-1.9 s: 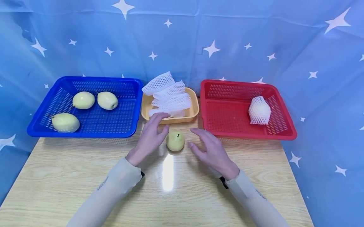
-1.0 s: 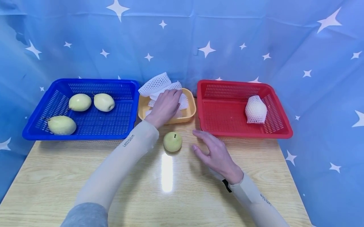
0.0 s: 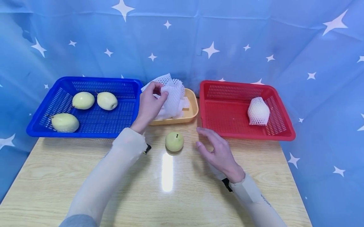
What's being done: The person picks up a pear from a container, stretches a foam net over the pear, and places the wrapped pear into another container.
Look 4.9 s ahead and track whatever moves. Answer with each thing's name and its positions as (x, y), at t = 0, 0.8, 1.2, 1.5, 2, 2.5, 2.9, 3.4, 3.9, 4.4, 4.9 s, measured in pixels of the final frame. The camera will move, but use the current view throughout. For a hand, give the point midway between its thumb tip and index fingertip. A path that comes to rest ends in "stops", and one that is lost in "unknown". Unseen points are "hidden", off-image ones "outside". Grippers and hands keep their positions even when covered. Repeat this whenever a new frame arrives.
white foam net: (173, 98) (176, 119) (178, 129) (178, 130) (177, 144) (184, 143) (177, 138) (175, 139) stops
left hand: (170, 90) (169, 112) (172, 128) (168, 123) (182, 126) (180, 134) (171, 128) (170, 131) (170, 131) stops
right hand: (203, 137) (194, 123) (196, 123) (200, 123) (191, 127) (190, 128) (190, 130) (188, 130) (188, 132) stops

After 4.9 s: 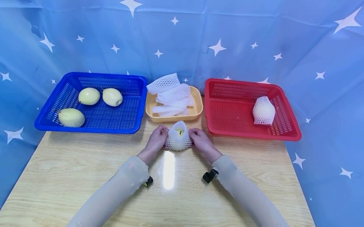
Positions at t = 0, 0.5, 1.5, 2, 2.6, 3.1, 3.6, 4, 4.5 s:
yellow-green pear: (179, 138) (179, 138) (180, 137) (180, 136) (180, 137) (183, 130) (183, 128) stops
white foam net: (179, 137) (179, 137) (179, 135) (178, 135) (179, 135) (180, 128) (180, 125) stops
left hand: (173, 131) (172, 130) (181, 138) (180, 139) (181, 139) (181, 130) (179, 126) (180, 125) (183, 126)
right hand: (193, 133) (195, 133) (186, 138) (186, 139) (186, 139) (191, 132) (193, 135) (194, 137) (197, 136)

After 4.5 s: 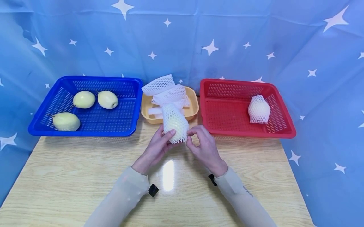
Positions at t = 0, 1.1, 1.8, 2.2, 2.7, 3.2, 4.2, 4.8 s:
yellow-green pear: (176, 127) (177, 126) (182, 125) (183, 126) (186, 125) (180, 127) (178, 125) (191, 123)
white foam net: (175, 125) (178, 125) (183, 123) (183, 124) (186, 124) (180, 126) (178, 124) (191, 122)
left hand: (178, 126) (178, 122) (181, 127) (180, 129) (174, 121) (174, 118) (179, 120) (183, 118)
right hand: (193, 136) (192, 120) (194, 119) (193, 120) (193, 119) (188, 123) (193, 122) (199, 121)

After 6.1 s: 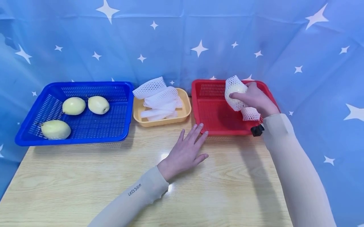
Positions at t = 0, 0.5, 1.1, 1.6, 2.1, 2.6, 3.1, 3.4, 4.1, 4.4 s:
yellow-green pear: (236, 95) (231, 103) (231, 105) stops
white foam net: (236, 93) (231, 102) (230, 104) stops
right hand: (241, 92) (233, 100) (235, 103) (233, 96) (239, 91) (238, 112) (186, 136) (150, 141) unknown

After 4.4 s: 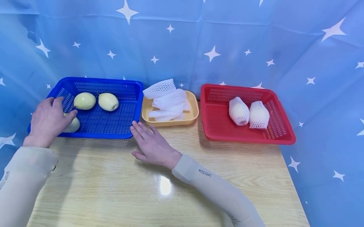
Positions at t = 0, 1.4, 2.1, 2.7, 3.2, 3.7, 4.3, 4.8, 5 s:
yellow-green pear: (69, 124) (71, 123) (89, 107) (131, 114) (161, 134) (169, 144) (174, 147) stops
left hand: (72, 104) (76, 121) (97, 106) (138, 115) (168, 137) (176, 146) (182, 143) (175, 145) (175, 147)

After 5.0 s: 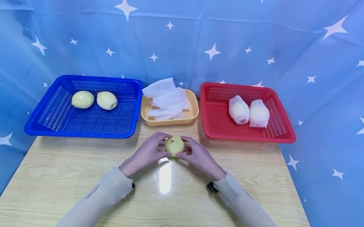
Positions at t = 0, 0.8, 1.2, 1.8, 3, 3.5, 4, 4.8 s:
white foam net: (159, 87) (159, 87) (159, 87) (162, 86) (167, 79) (167, 97) (169, 109) (172, 120)
left hand: (176, 146) (172, 128) (175, 103) (171, 84) (163, 80) (161, 98) (164, 115) (168, 130)
right hand: (183, 146) (188, 144) (194, 142) (195, 143) (196, 143) (196, 138) (191, 129) (193, 120)

